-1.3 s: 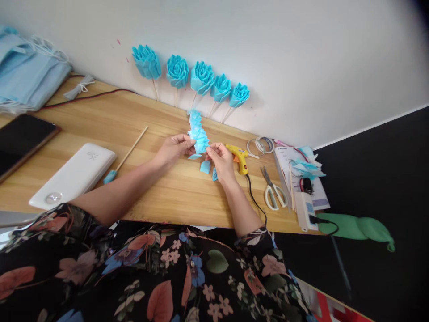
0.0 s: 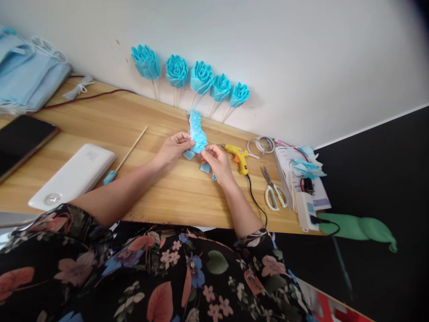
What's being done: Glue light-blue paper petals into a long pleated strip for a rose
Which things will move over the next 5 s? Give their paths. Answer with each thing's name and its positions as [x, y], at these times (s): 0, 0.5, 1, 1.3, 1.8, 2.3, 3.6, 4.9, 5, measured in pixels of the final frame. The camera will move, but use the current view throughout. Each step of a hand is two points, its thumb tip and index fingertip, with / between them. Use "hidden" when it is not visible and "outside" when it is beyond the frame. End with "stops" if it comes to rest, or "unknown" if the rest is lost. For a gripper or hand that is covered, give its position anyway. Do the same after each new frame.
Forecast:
left hand: [199, 143]/[192, 141] [203, 144]/[199, 144] [201, 151]/[199, 140] [201, 152]/[199, 142] [202, 148]/[197, 150] [200, 148]/[192, 150] [192, 136]/[185, 143] [201, 148]/[194, 152] [201, 148]/[194, 152]
right hand: [201, 148]/[204, 152] [206, 145]/[205, 154] [207, 146]/[206, 155] [208, 145]/[205, 155] [203, 149]/[203, 154] [211, 145]/[208, 157] stops

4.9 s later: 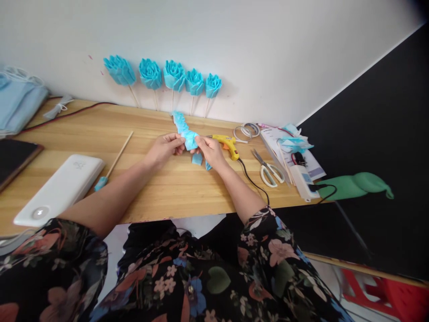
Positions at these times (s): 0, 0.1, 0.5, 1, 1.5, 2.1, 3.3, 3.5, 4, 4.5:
left hand: [188, 140]/[182, 145] [188, 140]/[182, 145] [184, 130]/[186, 145] [182, 132]/[186, 131] [188, 145]/[190, 131] [189, 144]/[191, 132] [187, 146]/[188, 133] [183, 140]/[184, 128] [181, 136]/[181, 126] [181, 136]/[181, 127]
right hand: [193, 136]/[193, 149] [195, 135]/[194, 148] [191, 138]/[194, 145] [186, 141]/[194, 150] [188, 141]/[197, 148] [192, 138]/[193, 135] [198, 132]/[197, 132] [212, 122]/[205, 133] [216, 121]/[207, 138] [209, 123]/[211, 140]

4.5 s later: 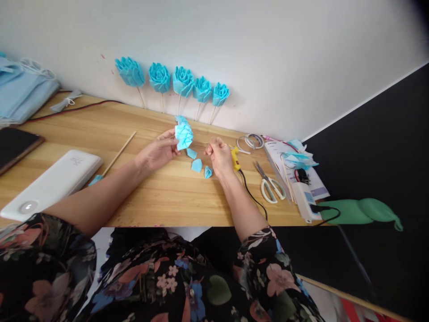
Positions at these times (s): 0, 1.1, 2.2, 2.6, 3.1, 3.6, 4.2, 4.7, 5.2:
right hand: [212, 131]/[212, 148] [206, 136]/[208, 149] [199, 140]/[203, 142] [198, 141]/[202, 140] [203, 136]/[205, 144] [199, 140]/[204, 143] [196, 142]/[201, 134] [197, 143]/[200, 144] [199, 144]/[205, 145]

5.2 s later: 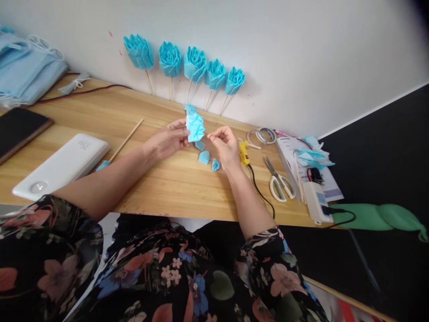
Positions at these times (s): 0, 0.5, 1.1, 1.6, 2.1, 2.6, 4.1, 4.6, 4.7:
yellow hot glue gun: [244, 151] [244, 151] [244, 151] [244, 151] [244, 151] [237, 145] [223, 142] stops
right hand: [209, 135]/[214, 136] [207, 132]/[207, 129] [233, 124]/[230, 123] [203, 222]/[189, 222] [225, 198]/[217, 182] [238, 155]/[241, 156] [222, 149]/[217, 159] stops

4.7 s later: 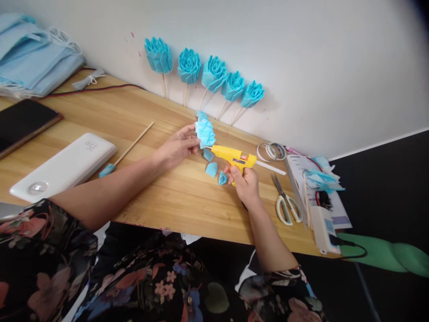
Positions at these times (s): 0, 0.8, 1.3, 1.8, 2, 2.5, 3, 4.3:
yellow hot glue gun: [235, 159] [250, 155] [242, 162] [247, 164] stops
right hand: [231, 164]/[226, 171] [241, 159]/[236, 163] [248, 156]/[249, 169] [210, 151]/[206, 146] [218, 148]/[212, 140] [216, 148]/[218, 139] [215, 147]/[219, 138] [222, 144]/[216, 139]

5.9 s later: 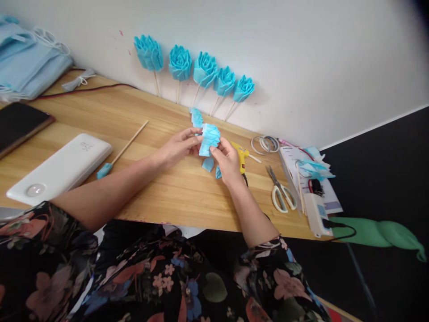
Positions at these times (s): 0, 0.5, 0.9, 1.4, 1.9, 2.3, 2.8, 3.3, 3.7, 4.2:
left hand: [206, 138]/[205, 135] [207, 148]/[202, 148] [207, 146]/[199, 150] [208, 144]/[199, 150] [203, 135]/[195, 141] [198, 126]/[188, 144] [206, 134]/[201, 143] [207, 143]/[199, 148] [209, 141]/[198, 150] [207, 141]/[196, 147]

